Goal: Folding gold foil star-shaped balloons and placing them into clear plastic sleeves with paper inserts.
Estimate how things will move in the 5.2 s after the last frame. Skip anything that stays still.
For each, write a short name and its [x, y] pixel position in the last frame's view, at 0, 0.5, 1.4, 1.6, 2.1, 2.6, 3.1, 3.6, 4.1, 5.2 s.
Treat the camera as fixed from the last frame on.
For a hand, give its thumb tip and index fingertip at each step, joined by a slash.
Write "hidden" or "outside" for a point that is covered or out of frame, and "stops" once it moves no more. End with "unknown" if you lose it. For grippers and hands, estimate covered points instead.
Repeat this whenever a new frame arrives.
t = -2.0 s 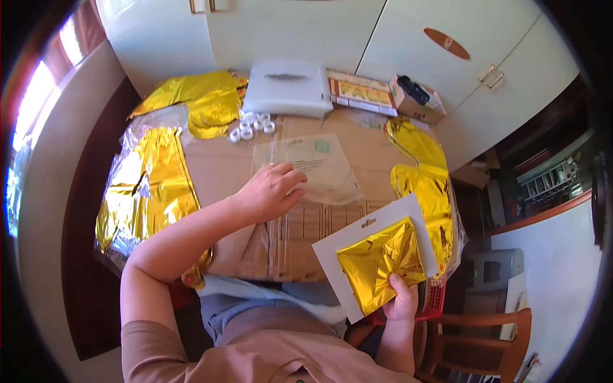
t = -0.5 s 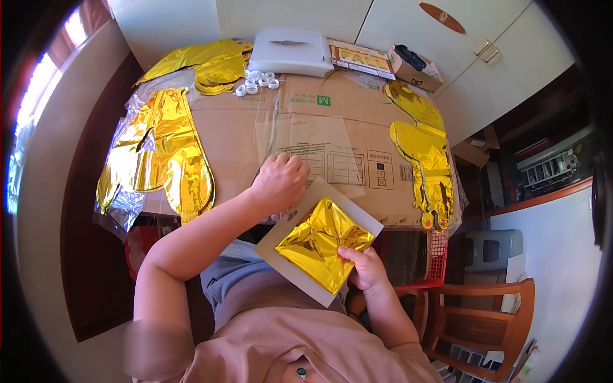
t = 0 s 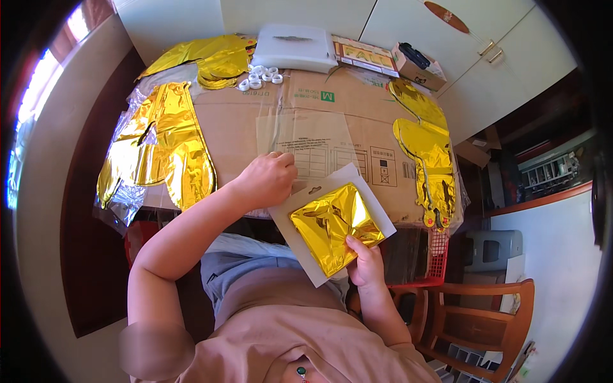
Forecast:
folded gold foil balloon with paper insert card: [334, 226] [334, 223] [331, 217] [329, 218] [326, 220] [323, 216] [321, 205] [320, 190] [318, 194] [324, 197]
clear plastic sleeve with warning text: [305, 151] [307, 152] [311, 150] [311, 153] [303, 159] [299, 155] [301, 162] [315, 179] [316, 189] [322, 193]
left hand: [290, 181]/[287, 178] [290, 187]/[287, 184] [318, 190]/[317, 183] [318, 196]/[317, 188] [309, 211]/[309, 193] [309, 202]/[316, 186] [308, 208]/[320, 190] [325, 234]/[338, 214] [320, 232]/[333, 214] [301, 248]/[293, 244]
right hand: [348, 237]/[351, 221] [345, 237]/[351, 220] [335, 229]/[340, 214] [334, 231]/[338, 216] [336, 234]/[331, 220] [333, 245]/[324, 241] [331, 233]/[322, 230] [333, 228]/[326, 228] stops

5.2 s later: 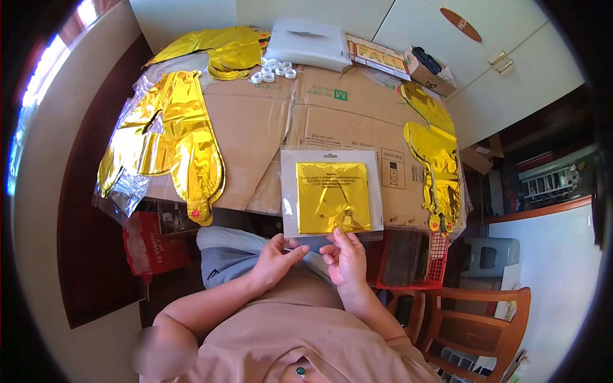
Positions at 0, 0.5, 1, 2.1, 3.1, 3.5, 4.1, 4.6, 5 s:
folded gold foil balloon with paper insert card: [332, 195] [328, 197] [325, 199] [320, 206] [319, 209] [318, 208] [321, 197] stops
clear plastic sleeve with warning text: [331, 191] [327, 193] [323, 194] [318, 204] [318, 206] [317, 206] [320, 196] stops
left hand: [307, 246]/[299, 242] [313, 240]/[318, 238] [313, 247]/[317, 243] [301, 160]/[299, 164] [299, 162]/[294, 166] [299, 160]/[298, 165] [298, 262]/[298, 258] [306, 240]/[314, 235] [307, 246]/[316, 247]
right hand: [341, 227]/[334, 231] [338, 228]/[334, 229] [336, 229]/[333, 233] [336, 238]/[332, 245] [335, 240]/[328, 244] [333, 239]/[328, 245] [333, 229]/[328, 233] stops

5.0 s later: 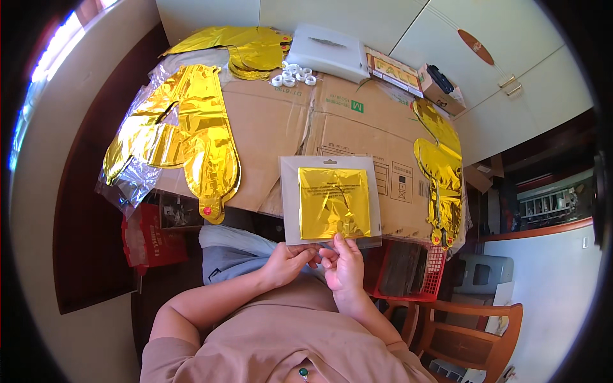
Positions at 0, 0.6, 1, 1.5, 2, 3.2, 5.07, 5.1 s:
folded gold foil balloon with paper insert card: [333, 202] [325, 205] [320, 209] [323, 203] [325, 203] [327, 207] [327, 169] [327, 169]
clear plastic sleeve with warning text: [332, 201] [324, 204] [319, 209] [323, 203] [325, 203] [327, 207] [327, 169] [327, 169]
left hand: [313, 251]/[322, 252] [304, 266]/[303, 266] [277, 248]/[271, 228] [315, 234]/[315, 191] [315, 229]/[313, 191] [308, 229]/[314, 191] [299, 208]/[296, 200] [298, 209]/[295, 201]
right hand: [341, 233]/[336, 235] [340, 234]/[332, 240] [339, 235]/[329, 239] [343, 228]/[332, 236] [343, 234]/[333, 241] [337, 244]/[335, 236] [357, 212]/[359, 204] [362, 208]/[365, 203]

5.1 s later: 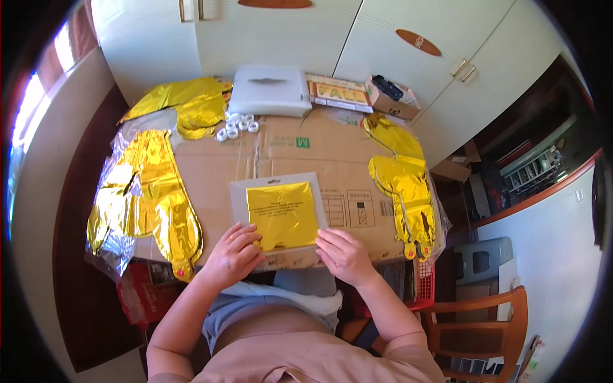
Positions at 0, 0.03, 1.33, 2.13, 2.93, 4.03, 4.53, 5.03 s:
folded gold foil balloon with paper insert card: [281, 214] [281, 214] [281, 216] [280, 218] [280, 219] [280, 228] [279, 222] [279, 222]
clear plastic sleeve with warning text: [281, 214] [281, 214] [280, 217] [279, 218] [279, 219] [279, 228] [278, 222] [278, 222]
left hand: [262, 257]/[257, 250] [262, 258]/[256, 251] [284, 253]/[289, 241] [287, 253]/[283, 247] [286, 253]/[283, 249] [321, 275]/[325, 268] [324, 264]/[324, 259] [324, 264]/[328, 252]
right hand: [319, 249]/[320, 242] [324, 244]/[325, 239] [346, 245]/[348, 241] [327, 249]/[330, 244] [331, 245]/[327, 233] [346, 262]/[333, 253] [346, 257]/[329, 246] [348, 257]/[329, 247]

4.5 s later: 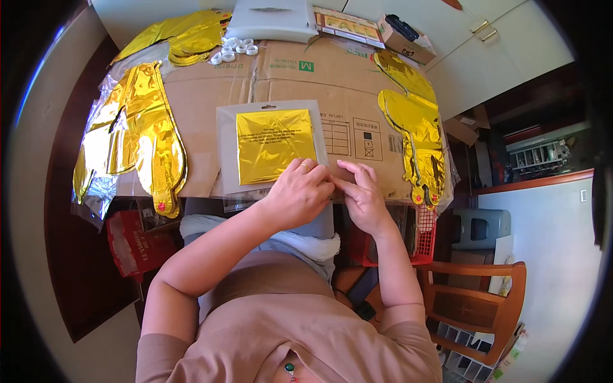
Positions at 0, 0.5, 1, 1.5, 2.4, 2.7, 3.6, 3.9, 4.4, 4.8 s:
folded gold foil balloon with paper insert card: [275, 146] [275, 147] [274, 146] [274, 146] [274, 162] [276, 164] [269, 160] [270, 161] [271, 159] [272, 156]
clear plastic sleeve with warning text: [274, 146] [274, 147] [274, 146] [273, 146] [273, 162] [275, 164] [268, 160] [269, 162] [270, 160] [271, 156]
left hand: [324, 197]/[325, 191] [324, 197]/[330, 183] [328, 194]/[326, 187] [315, 210]/[315, 207] [144, 213]/[144, 212] [142, 204]/[140, 198] [242, 223]/[244, 207] [237, 216]/[234, 210] [232, 206]/[223, 209] [220, 201]/[215, 176]
right hand: [349, 192]/[331, 177] [351, 193]/[331, 178] [351, 192]/[331, 178] [348, 191]/[329, 180] [354, 200]/[334, 180] [347, 207]/[333, 181] [327, 203]/[320, 186] [321, 200]/[320, 189] [318, 186]/[332, 187] [323, 186]/[340, 185]

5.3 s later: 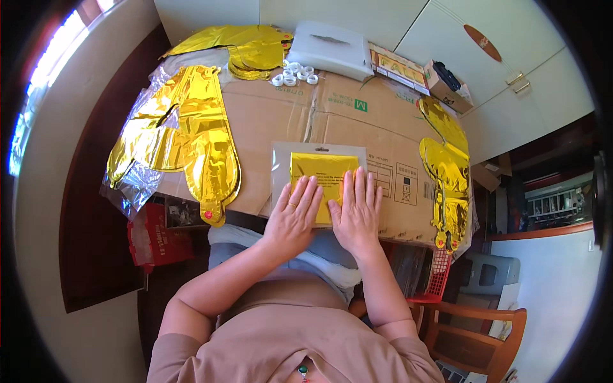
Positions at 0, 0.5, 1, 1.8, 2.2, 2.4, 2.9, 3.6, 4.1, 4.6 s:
folded gold foil balloon with paper insert card: [322, 184] [319, 200] [347, 261] hidden hidden hidden hidden hidden hidden hidden
clear plastic sleeve with warning text: [321, 184] [318, 200] [347, 260] hidden hidden hidden hidden hidden hidden hidden
left hand: [314, 227]/[320, 191] [281, 229]/[294, 207] [293, 268]/[316, 257] [252, 258]/[264, 249] [256, 258]/[265, 249] [251, 256]/[259, 247] [238, 261]/[244, 255] [239, 257]/[245, 251] [243, 256]/[249, 251] [261, 252]/[270, 247]
right hand: [333, 201]/[352, 171] [348, 222]/[370, 189] [384, 254]/[374, 246] [429, 283]/[435, 280] [417, 264]/[417, 268] [423, 254]/[430, 256] [429, 241]/[439, 241] [432, 243]/[440, 244] [429, 280]/[428, 277] [418, 268]/[420, 274]

